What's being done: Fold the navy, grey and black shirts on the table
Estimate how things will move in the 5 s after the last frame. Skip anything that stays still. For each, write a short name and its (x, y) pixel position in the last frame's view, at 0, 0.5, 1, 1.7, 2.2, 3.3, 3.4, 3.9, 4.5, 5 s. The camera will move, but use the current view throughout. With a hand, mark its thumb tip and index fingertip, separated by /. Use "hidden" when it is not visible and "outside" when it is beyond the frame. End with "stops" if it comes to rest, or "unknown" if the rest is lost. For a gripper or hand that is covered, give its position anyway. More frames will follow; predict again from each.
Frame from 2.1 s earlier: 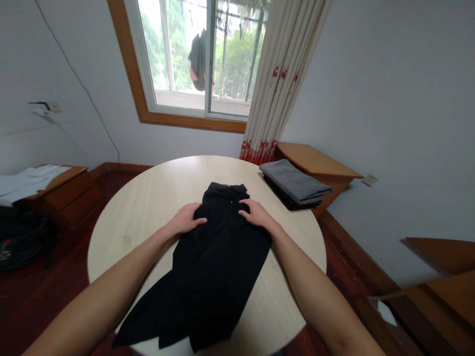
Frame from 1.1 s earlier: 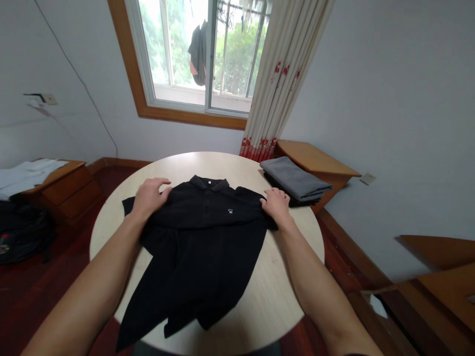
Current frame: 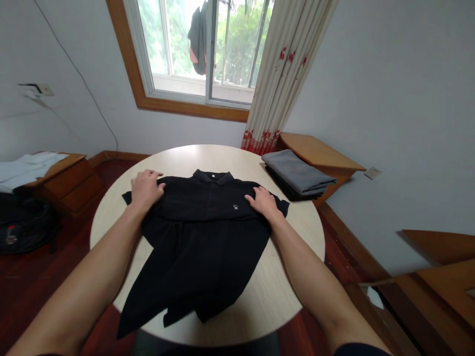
black polo shirt: (206, 234) (207, 226) (212, 209) (212, 210) (211, 217) (212, 219) (212, 228) (210, 231) (211, 224) (208, 219)
left hand: (167, 184)/(165, 177) (203, 186)/(196, 174) (202, 170)/(197, 163) (164, 258)/(171, 250) (123, 299)/(128, 293) (158, 262)/(154, 266) (159, 258)/(154, 266) (190, 184)/(186, 179) (201, 176)/(194, 169) (197, 171)/(192, 166)
right hand: (245, 195)/(251, 189) (227, 180)/(236, 175) (229, 169)/(235, 164) (259, 253)/(258, 251) (314, 264)/(303, 262) (288, 247)/(287, 254) (294, 249)/(289, 254) (237, 188)/(239, 179) (228, 178)/(232, 172) (223, 173)/(227, 168)

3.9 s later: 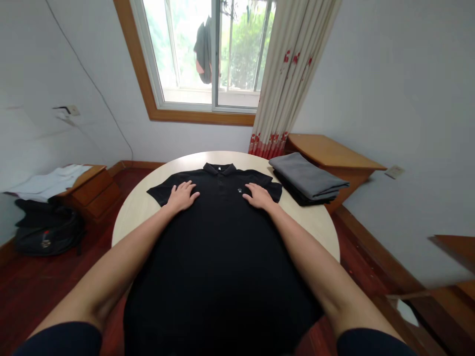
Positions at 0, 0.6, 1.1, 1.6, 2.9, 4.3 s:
black polo shirt: (220, 237) (220, 230) (217, 225) (218, 226) (220, 229) (216, 230)
left hand: (198, 192)/(195, 187) (209, 183)/(203, 177) (205, 179)/(200, 173) (217, 184)/(212, 178) (226, 191)/(225, 182) (160, 186)/(149, 189)
right hand: (245, 194)/(247, 185) (236, 184)/(239, 178) (230, 179)/(234, 174) (225, 184)/(228, 178) (232, 184)/(232, 178) (235, 183)/(237, 178)

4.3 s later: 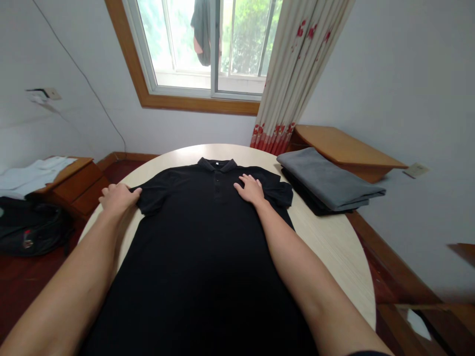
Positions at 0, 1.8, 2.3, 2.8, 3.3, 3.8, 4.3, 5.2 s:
black polo shirt: (212, 242) (212, 236) (210, 234) (212, 240) (210, 239) (209, 237) (211, 232) (211, 239)

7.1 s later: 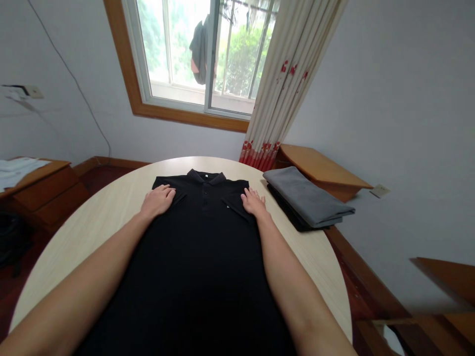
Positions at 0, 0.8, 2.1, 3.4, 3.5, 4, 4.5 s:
black polo shirt: (202, 251) (200, 248) (203, 238) (203, 242) (205, 242) (221, 247) (219, 239)
left hand: (174, 190)/(175, 190) (181, 190)/(175, 182) (188, 220)/(189, 207) (115, 286)/(123, 267) (132, 277)/(141, 251) (205, 323)/(208, 292) (164, 256)/(166, 240)
right hand: (242, 194)/(244, 188) (234, 190)/(239, 183) (226, 214)/(226, 203) (222, 238)/(223, 230) (222, 239)/(223, 231) (203, 253)/(200, 242) (194, 273)/(190, 255)

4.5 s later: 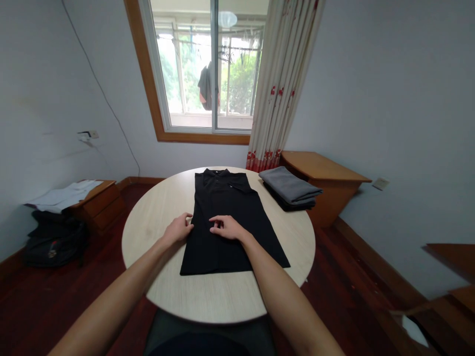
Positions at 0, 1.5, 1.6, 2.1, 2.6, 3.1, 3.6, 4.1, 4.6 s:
left hand: (192, 225)/(192, 217) (193, 199)/(194, 205) (195, 195)/(195, 199) (202, 177)/(204, 175) unknown
right hand: (210, 230)/(208, 223) (210, 235)/(206, 228) (209, 236)/(205, 229) (205, 245)/(200, 234) (204, 249)/(202, 240) (207, 240)/(202, 235) (208, 241)/(205, 239) (210, 247)/(206, 240) (213, 237)/(209, 231)

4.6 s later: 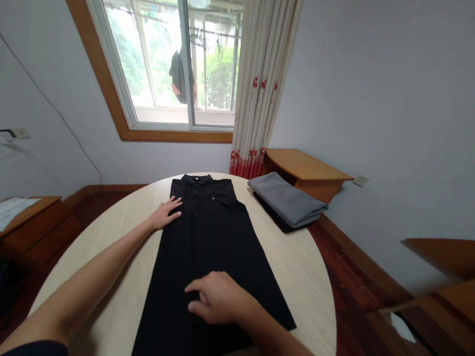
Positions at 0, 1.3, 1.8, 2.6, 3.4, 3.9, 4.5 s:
black polo shirt: (209, 245) (194, 256) (198, 249) (196, 241) (203, 243) (197, 239) (195, 243)
left hand: (182, 211)/(183, 202) (221, 291)/(232, 266) (220, 306)/(233, 300) (233, 312)/(227, 308) unknown
right hand: (189, 311)/(183, 293) (237, 281)/(230, 262) (235, 203)/(233, 200) (210, 187)/(210, 187) (203, 189)/(207, 182) unknown

